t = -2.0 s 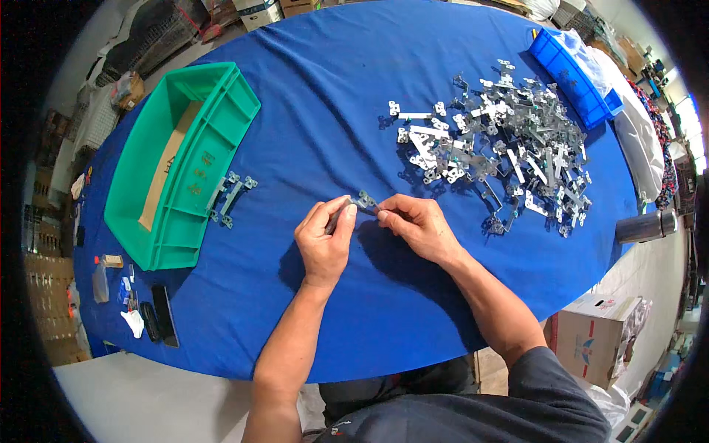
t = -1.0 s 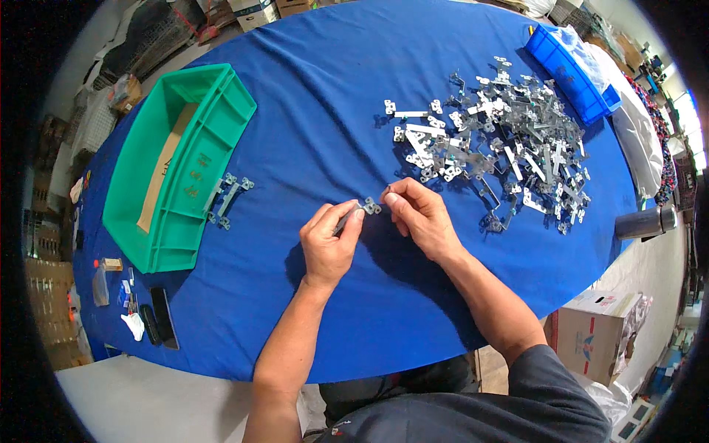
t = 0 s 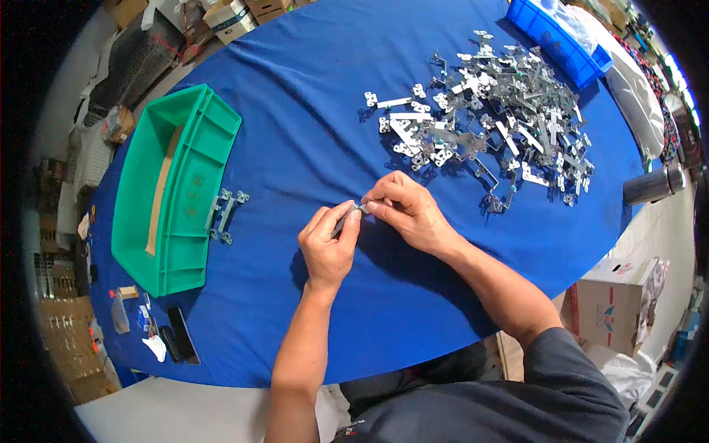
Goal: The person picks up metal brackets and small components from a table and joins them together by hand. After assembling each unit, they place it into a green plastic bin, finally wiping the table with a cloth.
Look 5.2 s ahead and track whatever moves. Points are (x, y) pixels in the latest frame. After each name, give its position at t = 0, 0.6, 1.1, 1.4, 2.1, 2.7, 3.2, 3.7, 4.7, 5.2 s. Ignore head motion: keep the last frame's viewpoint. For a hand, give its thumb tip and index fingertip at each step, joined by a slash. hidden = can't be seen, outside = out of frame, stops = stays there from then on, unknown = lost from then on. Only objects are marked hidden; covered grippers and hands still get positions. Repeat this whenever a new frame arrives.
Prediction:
silver metal bracket: (354, 210) (341, 204) (348, 207) (346, 206) (343, 205) (353, 208) (340, 203) (345, 205) (349, 213) (327, 211)
left hand: (353, 211)/(349, 203) (337, 208)/(335, 199) (345, 210)/(341, 201) (344, 210)/(340, 200) (339, 209)/(337, 199) (350, 211)/(347, 202) (335, 207)/(333, 197) (342, 208)/(338, 199) (349, 224)/(345, 195) (332, 210)/(336, 200)

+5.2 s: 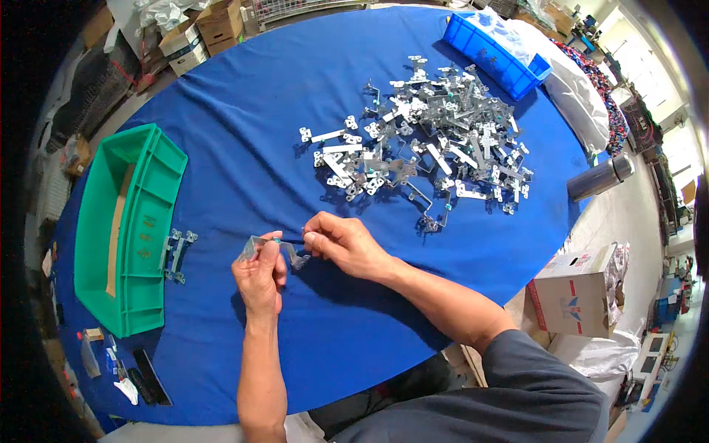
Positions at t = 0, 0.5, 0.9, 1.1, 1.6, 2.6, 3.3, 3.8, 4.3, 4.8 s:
silver metal bracket: (273, 245) (277, 241) (282, 240) (284, 239) (291, 237) (291, 240) (308, 244) (289, 236) (294, 233) (296, 233)
thin metal pin tool: (298, 240) (302, 238) (301, 230) (302, 229) (309, 230) (309, 238) (310, 231) (308, 241) (314, 238) (314, 237)
left hand: (276, 243)/(280, 233) (273, 238)/(278, 225) (277, 241)/(278, 226) (278, 241)/(280, 226) (285, 238)/(285, 226) (286, 240)/(281, 235) (301, 244)/(298, 238) (283, 235)/(280, 231) stops

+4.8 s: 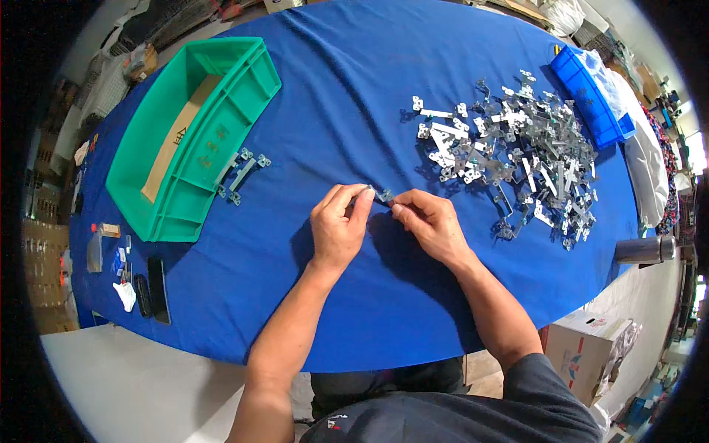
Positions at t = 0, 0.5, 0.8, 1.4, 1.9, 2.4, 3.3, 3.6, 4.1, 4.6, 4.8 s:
silver metal bracket: (376, 194) (377, 194) (376, 195) (376, 193) (376, 194) (378, 194) (381, 198) (373, 191) (379, 195) (385, 200) (311, 179)
thin metal pin tool: (391, 204) (391, 204) (393, 204) (394, 203) (393, 204) (394, 204) (388, 202) (387, 202) (392, 203) (412, 183) (405, 183)
left hand: (370, 190)/(367, 188) (372, 193)/(368, 190) (372, 192)/(368, 189) (372, 192)/(368, 192) (371, 192)/(367, 190) (372, 191)/(368, 189) (377, 198)/(374, 195) (367, 193)/(361, 191) (374, 196)/(368, 193) (375, 198)/(371, 193) (304, 179)/(300, 174)
right hand: (395, 209)/(395, 206) (395, 210)/(395, 205) (396, 208)/(396, 205) (397, 208)/(398, 206) (396, 208)/(398, 206) (397, 208)/(398, 206) (395, 205)/(395, 199) (397, 205)/(395, 202) (393, 207)/(393, 204) (408, 190)/(407, 193) (400, 191)/(401, 194)

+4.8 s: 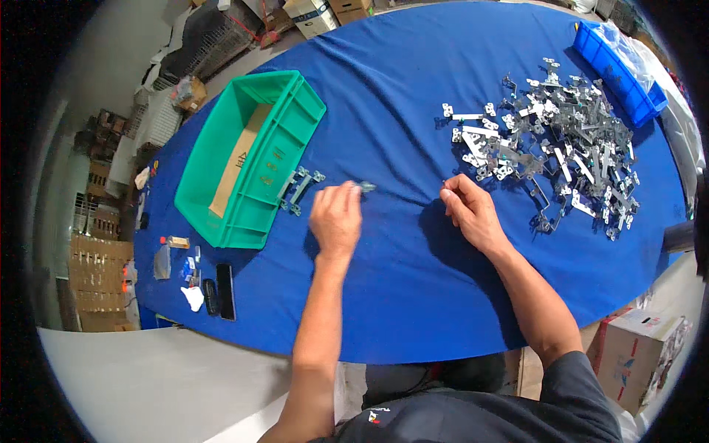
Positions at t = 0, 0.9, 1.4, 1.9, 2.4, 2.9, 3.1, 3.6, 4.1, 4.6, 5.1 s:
silver metal bracket: (358, 188) (301, 190) stops
silver metal bracket: hidden hidden (475, 113) (449, 114) (463, 109) (394, 193) (391, 205) (408, 200) (416, 202) (430, 210) (423, 205)
thin metal pin tool: (444, 185) hidden hidden (414, 194) (413, 195) (420, 192) (420, 197) (425, 204) (430, 204) (439, 189) (435, 202)
tangled bunch of metal brackets: (491, 154) (491, 154) (476, 145) (464, 139) (476, 141) stops
left hand: (354, 189)/(350, 185) (471, 156)/(473, 124) (473, 110)/(477, 96) (451, 118)/(447, 107) (464, 110)/(457, 99) (387, 172)/(398, 166) (389, 191)/(397, 184) (400, 195)/(407, 187) (408, 199)/(412, 186) (422, 208)/(424, 196) (413, 203)/(415, 191)
right hand: (440, 193)/(442, 195) (420, 205)/(418, 198) (420, 205)/(420, 199) (416, 203)/(420, 200) (418, 203)/(421, 200) (428, 200)/(424, 195) (427, 204)/(423, 201) (429, 208)/(428, 206) (432, 208)/(429, 204) (443, 191)/(438, 192) (436, 206)/(432, 207)

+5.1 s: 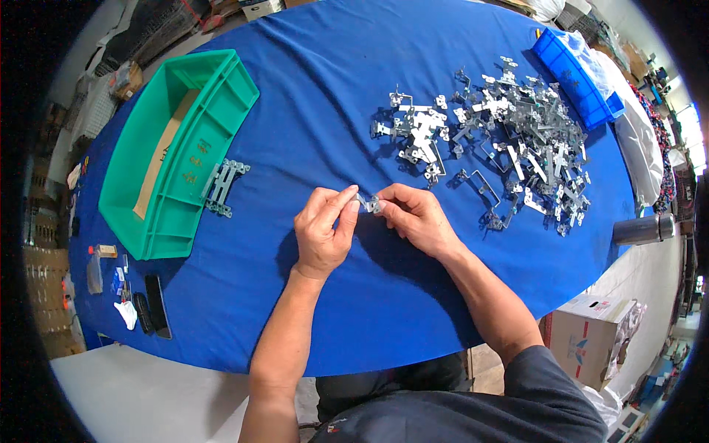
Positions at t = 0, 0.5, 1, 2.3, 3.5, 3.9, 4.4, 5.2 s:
silver metal bracket: (363, 203) (368, 205) (358, 200) (357, 198) (349, 192) (355, 194) (361, 198) (356, 194)
left hand: (353, 201)/(355, 187) (360, 205)/(360, 191) (348, 199)/(349, 186) (348, 199)/(346, 184) (342, 194)/(339, 182) (346, 195)/(346, 181) (351, 200)/(352, 188) (346, 198)/(346, 185)

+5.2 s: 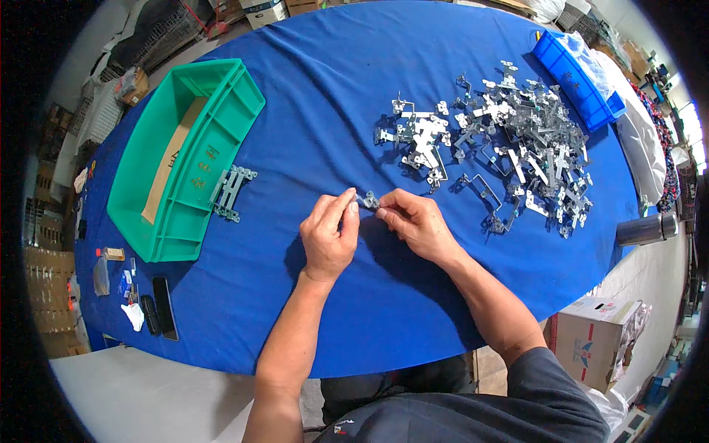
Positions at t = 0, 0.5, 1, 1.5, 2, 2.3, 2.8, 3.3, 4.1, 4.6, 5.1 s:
thin metal pin tool: (377, 208) (382, 198) (377, 207) (375, 203) (376, 207) (377, 207) (385, 197) (375, 208) (393, 193) (379, 207) (375, 205)
right hand: (379, 212)/(381, 209) (385, 199)/(384, 194) (381, 212)/(380, 207) (380, 208)/(382, 203) (379, 212)/(378, 210) (379, 211)/(381, 205) (386, 202)/(386, 196) (379, 212)/(380, 210) (394, 194)/(392, 193) (380, 211)/(385, 207) (380, 210)/(382, 203)

